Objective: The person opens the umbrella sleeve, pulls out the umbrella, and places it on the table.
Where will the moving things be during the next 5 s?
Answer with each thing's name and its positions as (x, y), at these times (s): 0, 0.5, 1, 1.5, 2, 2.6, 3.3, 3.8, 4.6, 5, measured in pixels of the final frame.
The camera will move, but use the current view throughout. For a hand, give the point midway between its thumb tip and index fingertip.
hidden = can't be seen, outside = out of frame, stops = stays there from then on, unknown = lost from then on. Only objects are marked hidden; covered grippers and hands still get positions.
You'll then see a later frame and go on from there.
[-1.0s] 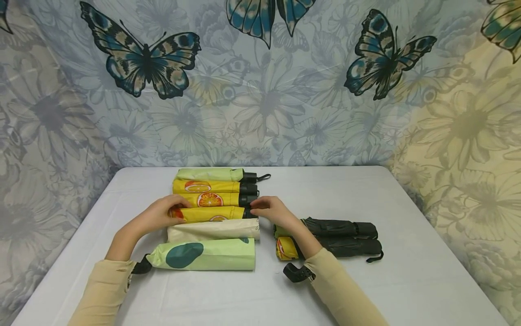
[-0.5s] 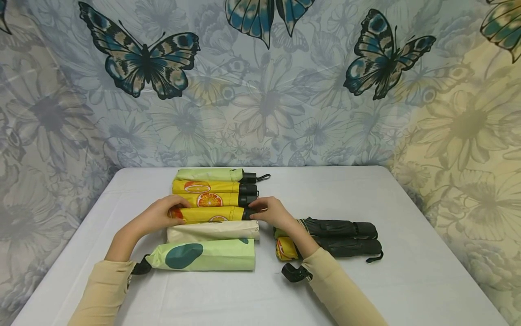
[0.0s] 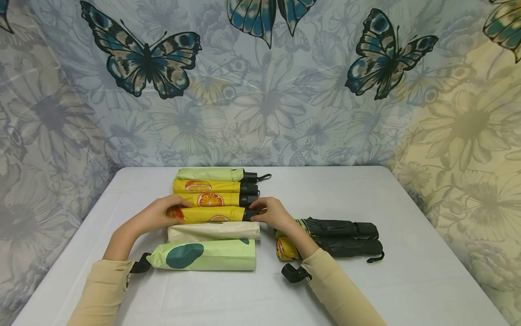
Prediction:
black and green folded umbrella: (249, 214) (249, 214) (249, 214) (249, 211) (254, 210) (257, 210) (262, 209) (268, 206) (271, 205) (275, 204)
right hand: (256, 215) (256, 216) (256, 215) (257, 207) (264, 206) (271, 207) (281, 203) (290, 199) (299, 197) (311, 194)

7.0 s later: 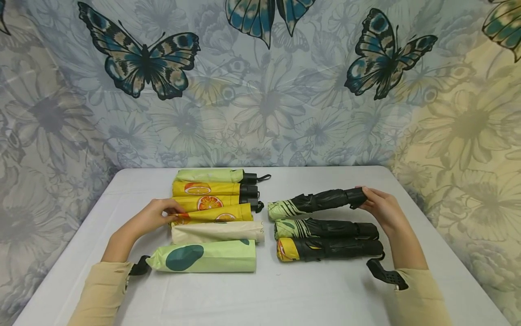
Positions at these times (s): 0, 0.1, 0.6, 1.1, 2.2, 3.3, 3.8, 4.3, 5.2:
black and green folded umbrella: (317, 202) (318, 202) (321, 203) (320, 208) stops
left hand: (187, 217) (187, 217) (187, 217) (187, 217) (186, 217) (182, 197) (187, 203) stops
right hand: (368, 189) (371, 191) (373, 195) (370, 200) (366, 205) (368, 203) (366, 197) (355, 186) (315, 180)

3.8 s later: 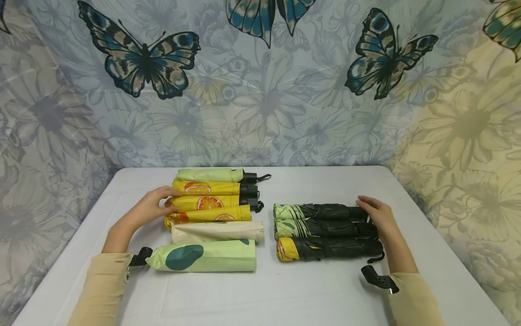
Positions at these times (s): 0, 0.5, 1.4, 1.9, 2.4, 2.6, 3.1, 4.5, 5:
right hand: (366, 197) (355, 186) (315, 180) (297, 181) (280, 182) (273, 185) (260, 192) (256, 207) (255, 208)

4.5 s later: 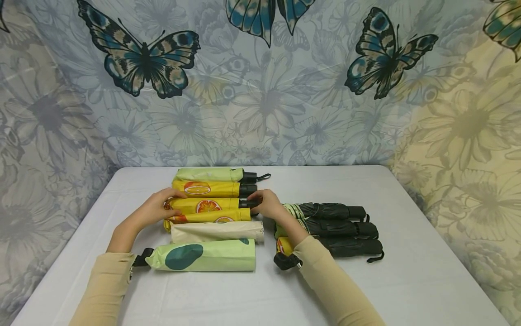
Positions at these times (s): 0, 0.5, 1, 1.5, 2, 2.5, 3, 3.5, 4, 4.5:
black and green folded umbrella: (247, 204) (247, 204) (247, 201) (249, 198) (255, 196) (261, 194) (268, 192) (278, 190) (288, 190) (296, 190)
right hand: (255, 206) (255, 207) (254, 201) (261, 195) (276, 189) (285, 186) (299, 180) (317, 175) (333, 172) (343, 173)

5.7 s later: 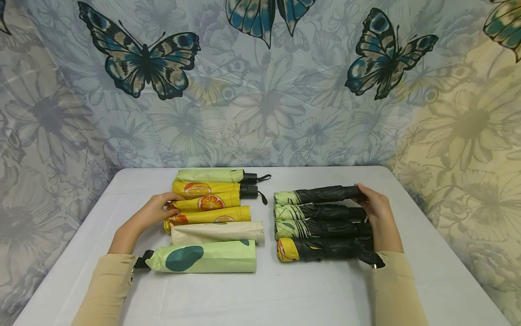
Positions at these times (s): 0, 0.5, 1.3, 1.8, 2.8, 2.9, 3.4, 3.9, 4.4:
left hand: (187, 206) (187, 207) (187, 207) (191, 201) (195, 188) stops
right hand: (365, 185) (360, 186) (362, 193) (362, 191) (299, 173) (292, 174) (268, 181) (261, 187) (260, 189)

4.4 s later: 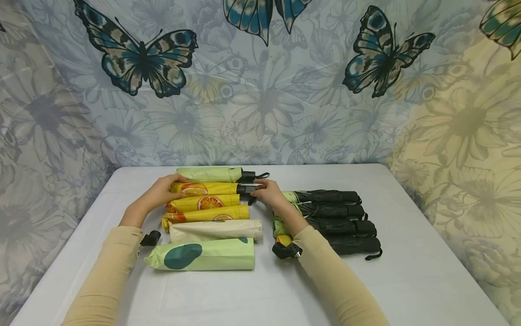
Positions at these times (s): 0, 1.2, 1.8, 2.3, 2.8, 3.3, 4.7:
black folded umbrella: (247, 188) (248, 184) (255, 182) (260, 180) (263, 180) (269, 180) (279, 182)
right hand: (259, 187) (266, 181) (277, 175) (285, 171) (291, 170) (298, 170) (316, 171)

